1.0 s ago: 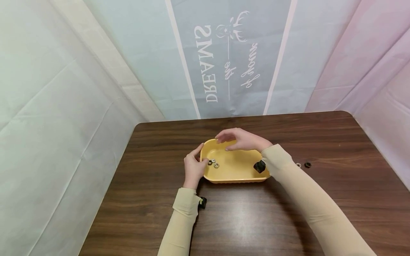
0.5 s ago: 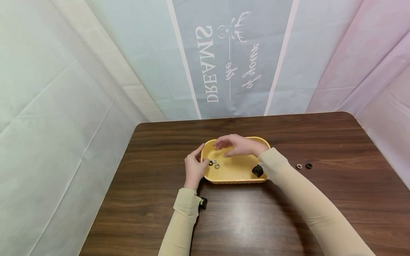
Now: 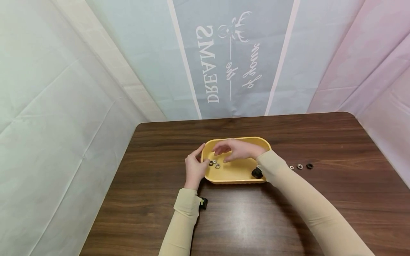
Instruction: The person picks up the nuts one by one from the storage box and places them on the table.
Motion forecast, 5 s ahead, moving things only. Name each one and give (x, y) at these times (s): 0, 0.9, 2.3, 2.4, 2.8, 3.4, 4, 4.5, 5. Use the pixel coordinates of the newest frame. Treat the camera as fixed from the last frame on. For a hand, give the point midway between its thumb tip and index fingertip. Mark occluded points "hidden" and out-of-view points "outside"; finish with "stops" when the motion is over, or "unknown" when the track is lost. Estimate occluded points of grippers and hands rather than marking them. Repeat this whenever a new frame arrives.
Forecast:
silver hex nut: (217, 166) (217, 166) (220, 167) (220, 167) (220, 168) (219, 166) (220, 160) (223, 153) (229, 150)
right hand: (221, 158) (220, 165) (220, 166) (220, 166) (220, 166) (220, 163) (220, 158) (224, 151) (228, 148)

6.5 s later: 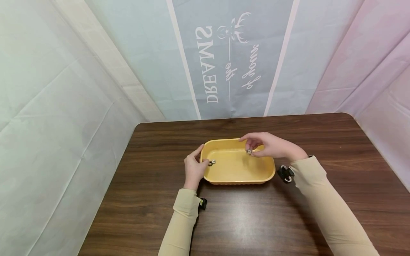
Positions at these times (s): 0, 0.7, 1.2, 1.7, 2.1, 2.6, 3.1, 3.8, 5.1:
silver hex nut: (249, 151) (260, 157) (269, 161) (282, 162) (291, 164) (296, 170) (299, 175) (297, 179) (296, 178)
right hand: (250, 148) (261, 154) (270, 158) (284, 159) (293, 161) (299, 167) (302, 173) (300, 176) (299, 174)

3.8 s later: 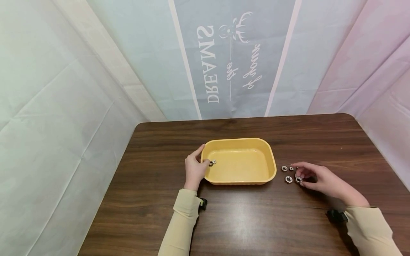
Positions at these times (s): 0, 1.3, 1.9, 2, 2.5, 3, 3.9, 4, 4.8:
right hand: (301, 176) (300, 175) (305, 175) (306, 174) (295, 172) (281, 163) (241, 154) (237, 153) (222, 149)

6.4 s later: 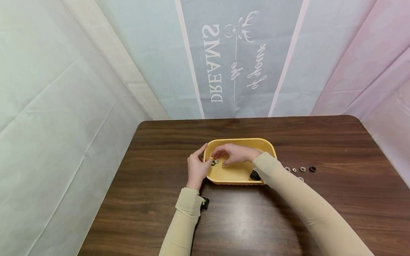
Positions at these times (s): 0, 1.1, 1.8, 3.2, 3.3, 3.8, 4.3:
small silver hex nut: (217, 161) (219, 164) (219, 164) (226, 153) (227, 153) (233, 151) (245, 150)
right hand: (220, 163) (219, 164) (220, 164) (226, 151) (227, 151) (233, 148) (244, 148)

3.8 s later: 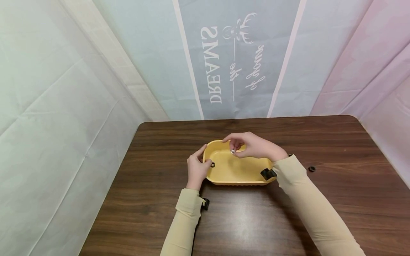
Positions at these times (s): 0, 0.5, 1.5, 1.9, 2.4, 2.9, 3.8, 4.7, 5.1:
small silver hex nut: (233, 151) (244, 150) (269, 156) (280, 161) (290, 166) (303, 174) (308, 180) stops
right hand: (232, 149) (243, 148) (271, 154) (280, 158) (292, 164) (305, 171) (311, 177) stops

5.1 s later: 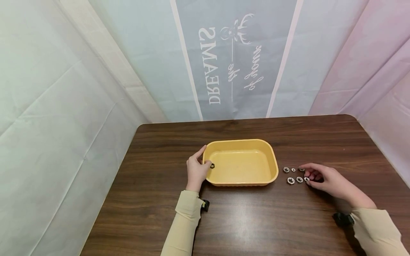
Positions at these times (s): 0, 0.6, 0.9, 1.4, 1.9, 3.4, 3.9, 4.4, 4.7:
right hand: (309, 177) (311, 176) (316, 171) (312, 169) (302, 166) (269, 156) (257, 157) (244, 154) (238, 153)

